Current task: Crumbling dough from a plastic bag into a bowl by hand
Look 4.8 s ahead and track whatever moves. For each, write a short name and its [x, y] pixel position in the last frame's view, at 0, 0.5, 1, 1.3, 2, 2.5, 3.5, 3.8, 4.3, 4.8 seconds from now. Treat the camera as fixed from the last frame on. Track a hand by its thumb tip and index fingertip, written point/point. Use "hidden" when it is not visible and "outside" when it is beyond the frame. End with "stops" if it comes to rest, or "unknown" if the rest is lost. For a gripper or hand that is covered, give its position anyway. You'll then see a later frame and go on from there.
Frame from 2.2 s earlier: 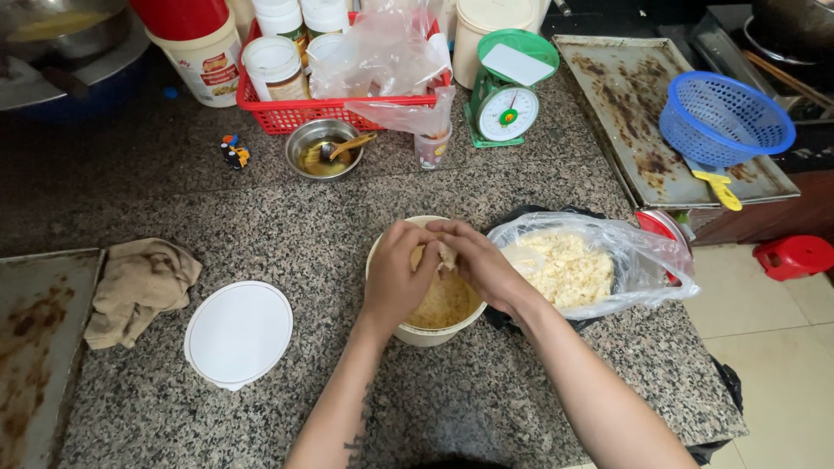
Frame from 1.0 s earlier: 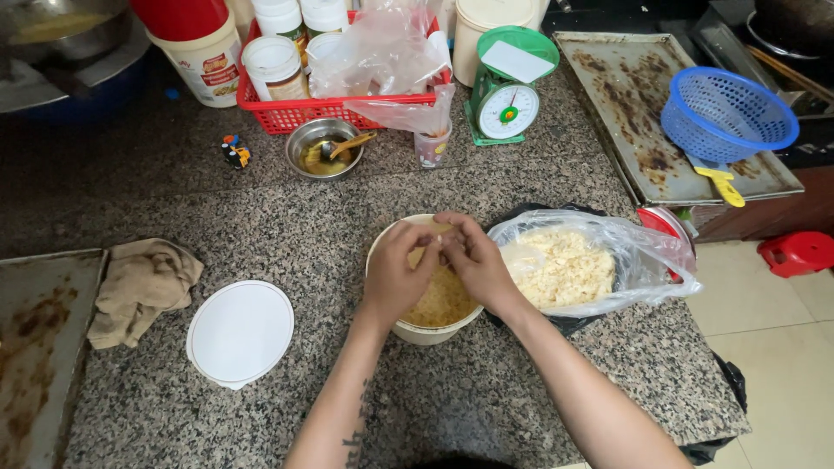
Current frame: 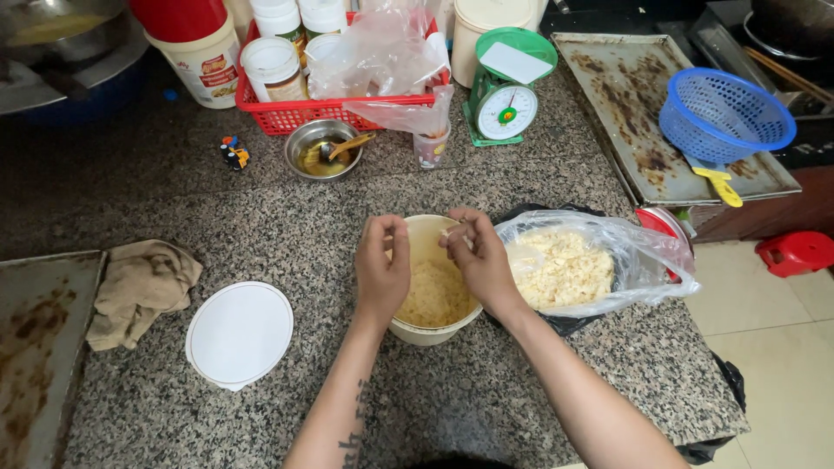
left hand: [400, 228]/[405, 227] [414, 235]/[419, 235] [418, 234]/[422, 237] [439, 248]/[443, 238] [440, 254]/[445, 243] [425, 238]/[429, 239] [426, 239]/[432, 241] [431, 243]/[432, 244] [415, 237]/[420, 242] [431, 248]/[432, 252]
right hand: [454, 236]/[452, 213] [452, 237]/[449, 212] [449, 247]/[438, 222] [444, 253]/[436, 212] [443, 246]/[438, 213] [436, 243]/[432, 237] [453, 231]/[445, 238] [436, 242]/[434, 242] [447, 234]/[446, 237] [435, 243]/[433, 242]

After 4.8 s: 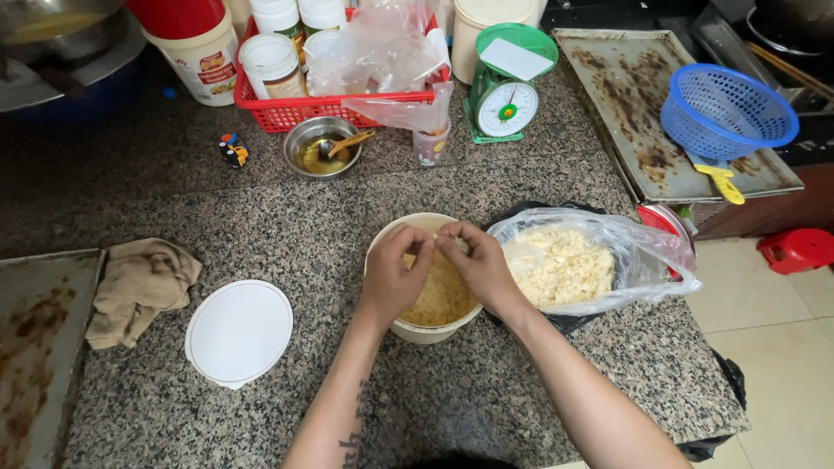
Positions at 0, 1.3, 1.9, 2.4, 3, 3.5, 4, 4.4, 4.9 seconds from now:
lump of pale dough: [446, 240] [447, 237] [453, 243] [463, 241] [445, 252] [436, 242] [452, 242] [451, 244] [465, 241]
left hand: [432, 244]/[432, 248] [431, 242]/[430, 248] [429, 239]/[427, 244] [407, 233]/[413, 251] [438, 247]/[438, 246] [420, 233]/[426, 235] [429, 236]/[423, 227] [434, 242]/[434, 247] [400, 226]/[408, 231]
right hand: [436, 239]/[433, 238] [440, 232]/[439, 234] [432, 241]/[433, 238] [445, 234]/[443, 233] [444, 236]/[437, 212] [449, 231]/[431, 239] [437, 242]/[433, 244] [437, 244]/[436, 243] [449, 235]/[448, 235]

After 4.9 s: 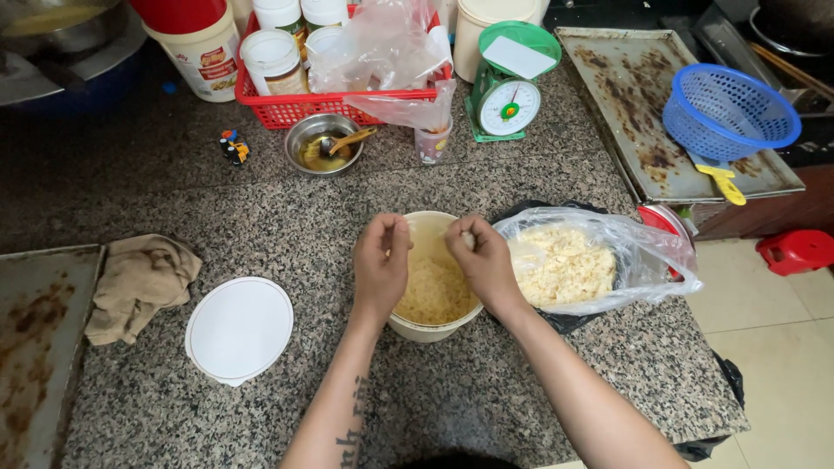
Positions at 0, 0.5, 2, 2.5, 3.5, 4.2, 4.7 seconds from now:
lump of pale dough: [465, 240] [451, 241] [439, 237] [454, 231] [439, 237] [447, 240] [448, 239]
left hand: [401, 225]/[409, 230] [432, 239]/[431, 244] [422, 231]/[425, 236] [396, 221]/[405, 235] [428, 235]/[429, 239] stops

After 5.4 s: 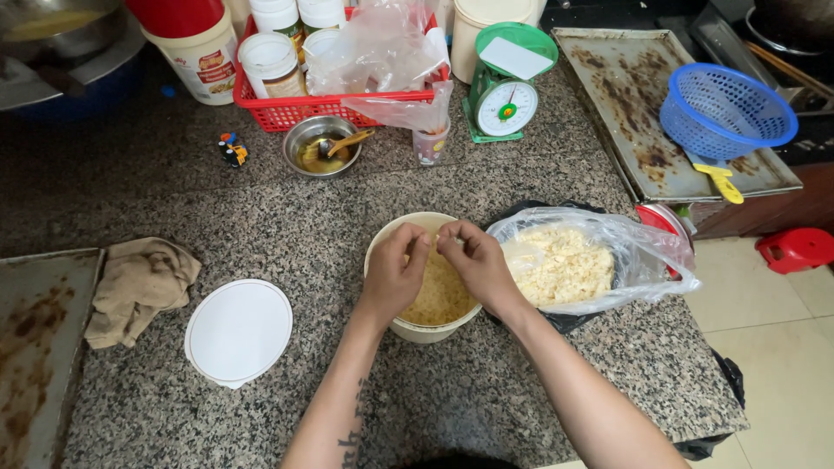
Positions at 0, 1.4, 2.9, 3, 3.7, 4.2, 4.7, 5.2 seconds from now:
left hand: [428, 238]/[431, 247] [420, 237]/[416, 249] [438, 242]/[436, 231] [442, 242]/[440, 237] [413, 230]/[419, 235] [420, 232]/[423, 237] [421, 232]/[423, 237] [431, 240]/[428, 245]
right hand: [436, 238]/[434, 240] [436, 245]/[443, 226] [449, 237]/[441, 210] [445, 239]/[435, 212] [457, 235]/[443, 212] [452, 239]/[438, 213] [453, 239]/[441, 215] [441, 236]/[437, 235]

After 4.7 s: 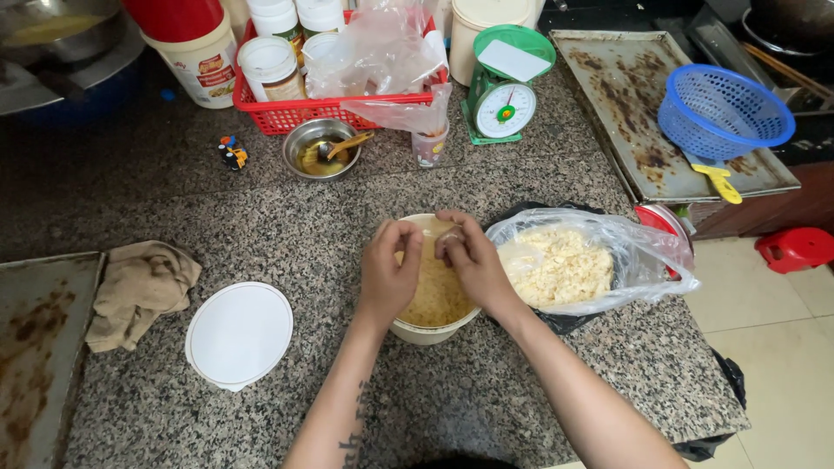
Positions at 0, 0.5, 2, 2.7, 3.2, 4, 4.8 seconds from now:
left hand: [419, 233]/[420, 238] [428, 241]/[425, 246] [424, 235]/[427, 242] [418, 238]/[419, 236] [418, 234]/[419, 243] [438, 245]/[434, 241] [412, 233]/[420, 233]
right hand: [451, 240]/[438, 216] [438, 237]/[435, 236] [461, 226]/[442, 216] [447, 239]/[440, 212] [449, 242]/[435, 217] [447, 240]/[435, 218] [454, 234]/[435, 226]

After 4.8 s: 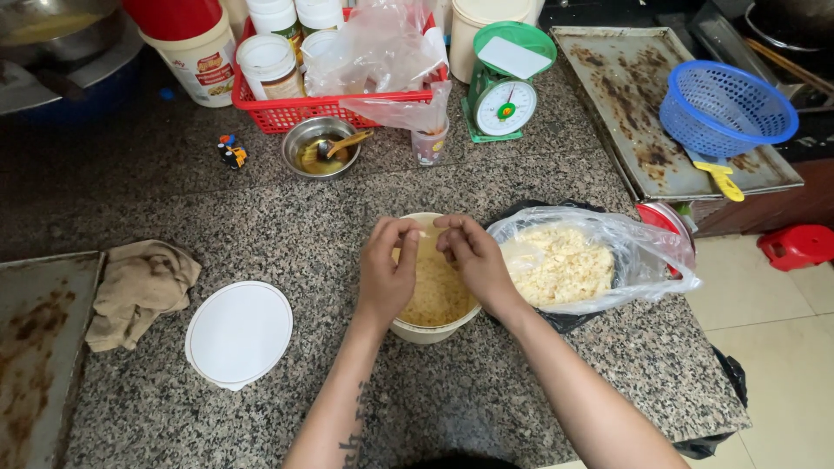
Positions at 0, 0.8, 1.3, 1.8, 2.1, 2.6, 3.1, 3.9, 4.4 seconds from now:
left hand: [412, 231]/[420, 231] [410, 227]/[415, 237] [427, 239]/[428, 243] [430, 238]/[428, 246] [429, 244]/[426, 248] [425, 250]/[420, 251] [426, 242]/[421, 242] [428, 239]/[428, 242] [427, 247]/[422, 249]
right hand: [454, 232]/[435, 224] [452, 226]/[447, 232] [430, 240]/[432, 239] [431, 241]/[431, 242] [436, 239]/[433, 244] [434, 243]/[432, 247] [437, 235]/[435, 236] [434, 237]/[434, 237] [433, 244]/[433, 249]

